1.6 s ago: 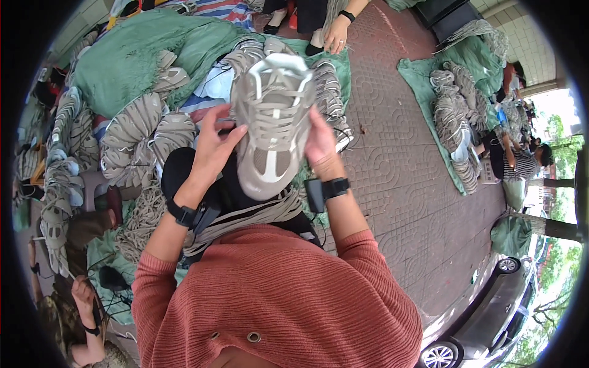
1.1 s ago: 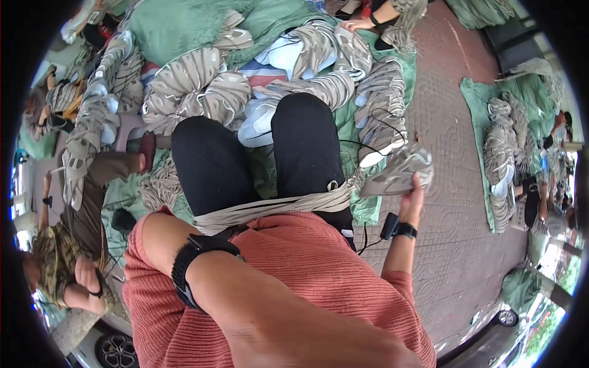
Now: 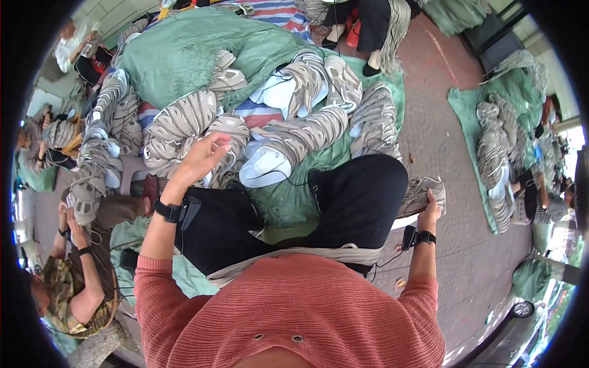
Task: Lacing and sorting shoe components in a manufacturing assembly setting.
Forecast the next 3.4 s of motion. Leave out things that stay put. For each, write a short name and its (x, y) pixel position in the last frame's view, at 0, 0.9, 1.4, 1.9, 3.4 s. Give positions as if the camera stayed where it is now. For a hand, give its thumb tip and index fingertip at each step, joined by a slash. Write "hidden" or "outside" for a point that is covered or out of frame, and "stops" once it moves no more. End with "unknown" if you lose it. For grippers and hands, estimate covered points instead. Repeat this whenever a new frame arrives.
laced grey shoe upper: (420, 197) (405, 208) (393, 215) (401, 233) hidden
left hand: (228, 149)/(228, 140) (194, 177)/(193, 161) (230, 174)/(231, 160) (214, 165)/(213, 163) (183, 109)/(189, 102)
right hand: (428, 189)/(429, 192) (398, 205)/(399, 207) (392, 212)/(397, 211) (401, 229)/(405, 235) (339, 182)/(338, 183)

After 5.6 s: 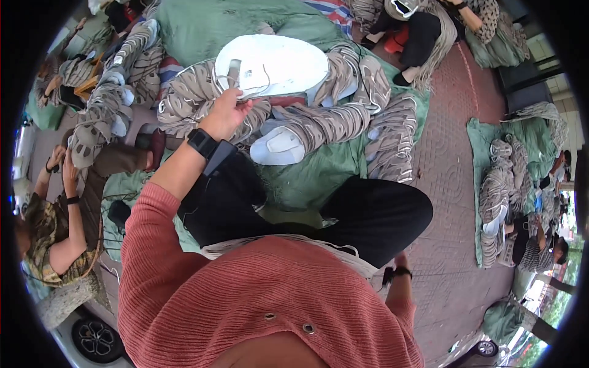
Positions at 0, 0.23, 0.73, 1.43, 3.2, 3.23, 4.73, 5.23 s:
short stack of shoe uppers with white lining: (271, 66) (285, 96) (338, 134) (371, 143) (359, 159) (359, 158) (303, 133) (318, 147)
long stack of grey shoe uppers: (311, 131) (311, 131) (311, 131) (302, 137) (297, 151) (298, 150) (258, 172) (272, 162)
left hand: (239, 95)/(246, 95) (253, 105)/(253, 103) (316, 127)/(306, 105) (269, 152)/(287, 119) (268, 157)/(281, 139) (271, 155)/(284, 137) (257, 152)/(261, 133) (264, 167)/(271, 143)
right hand: (401, 246)/(399, 244) (427, 187)/(428, 184) (347, 152)/(369, 134) (370, 147)/(365, 146) (354, 161)/(349, 155) (354, 162)/(349, 156) (319, 129)/(314, 119) (330, 137)/(326, 134)

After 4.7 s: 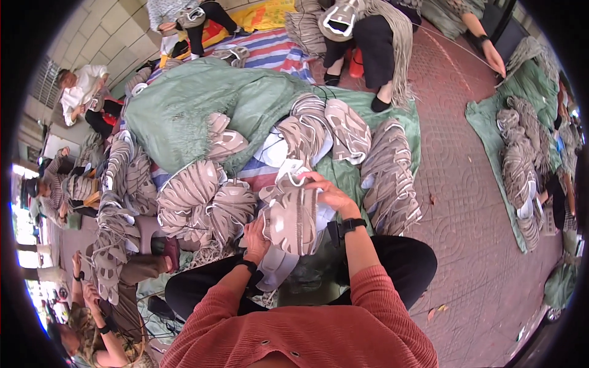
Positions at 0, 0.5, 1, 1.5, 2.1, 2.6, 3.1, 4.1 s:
short stack of shoe uppers with white lining: (294, 216) (315, 224) (344, 218) (329, 201) (351, 200) stops
long stack of grey shoe uppers: (274, 253) (284, 239) (289, 221) (289, 220) (295, 212) (293, 211) (295, 211) (291, 213)
left hand: (267, 235)/(263, 218) (277, 248)/(277, 224) (277, 237)/(280, 211) (279, 228)/(277, 206) (272, 226)/(274, 202) (274, 221)/(273, 199) (274, 222)/(274, 201) (263, 245)/(254, 228)
right hand: (311, 203)/(303, 194) (328, 206)/(323, 204) (354, 200)/(348, 194) (350, 202)/(348, 193) (361, 207)/(365, 204) (366, 196)/(367, 197) (368, 204)/(368, 203) (380, 202)/(387, 199)

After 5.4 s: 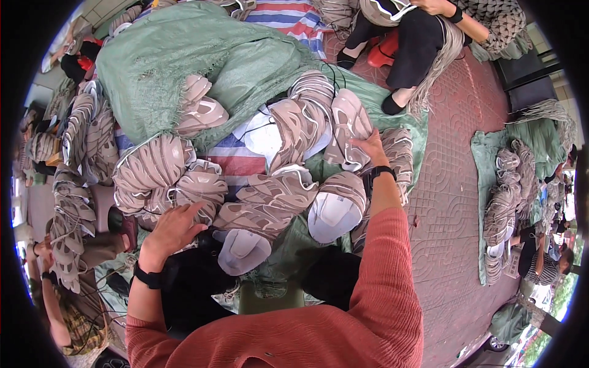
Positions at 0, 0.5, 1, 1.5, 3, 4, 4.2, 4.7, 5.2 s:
short stack of shoe uppers with white lining: (337, 206) (337, 206) (337, 206) (337, 206) (337, 206) (337, 206) (337, 206) (338, 207) (377, 166)
short stack of unlaced grey shoe uppers: (350, 129) (431, 107) (445, 218) (406, 182) (396, 314) (334, 239) (300, 218) (218, 177) (214, 181)
left hand: (203, 229)/(201, 203) (215, 224)/(211, 201) (265, 222)/(269, 187) (188, 167)/(195, 178) unknown
right hand: (351, 140)/(378, 126) (441, 114)/(447, 105) (495, 181)/(499, 130) (447, 160)/(461, 125) (403, 312)/(397, 314) (407, 217)/(394, 191) (370, 193)/(351, 172) (350, 197)/(359, 163) (397, 136)/(391, 118)

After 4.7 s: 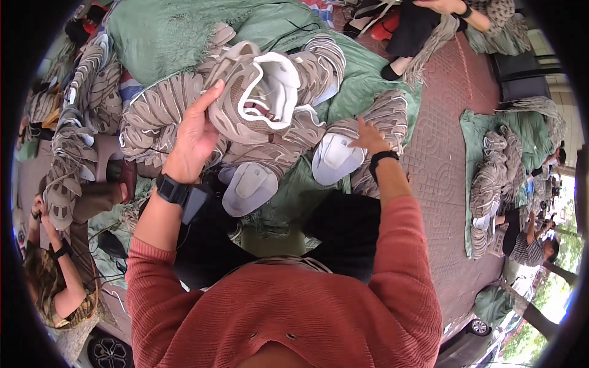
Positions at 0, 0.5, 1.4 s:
short stack of shoe uppers with white lining: (339, 152) (375, 117) (352, 100)
short stack of unlaced grey shoe uppers: (250, 94) (241, 103) (238, 108)
left hand: (218, 83)/(228, 81) (200, 90)/(209, 90) (202, 96)/(212, 96)
right hand: (349, 144)/(358, 116) (393, 95)/(387, 81) (377, 96)/(384, 81)

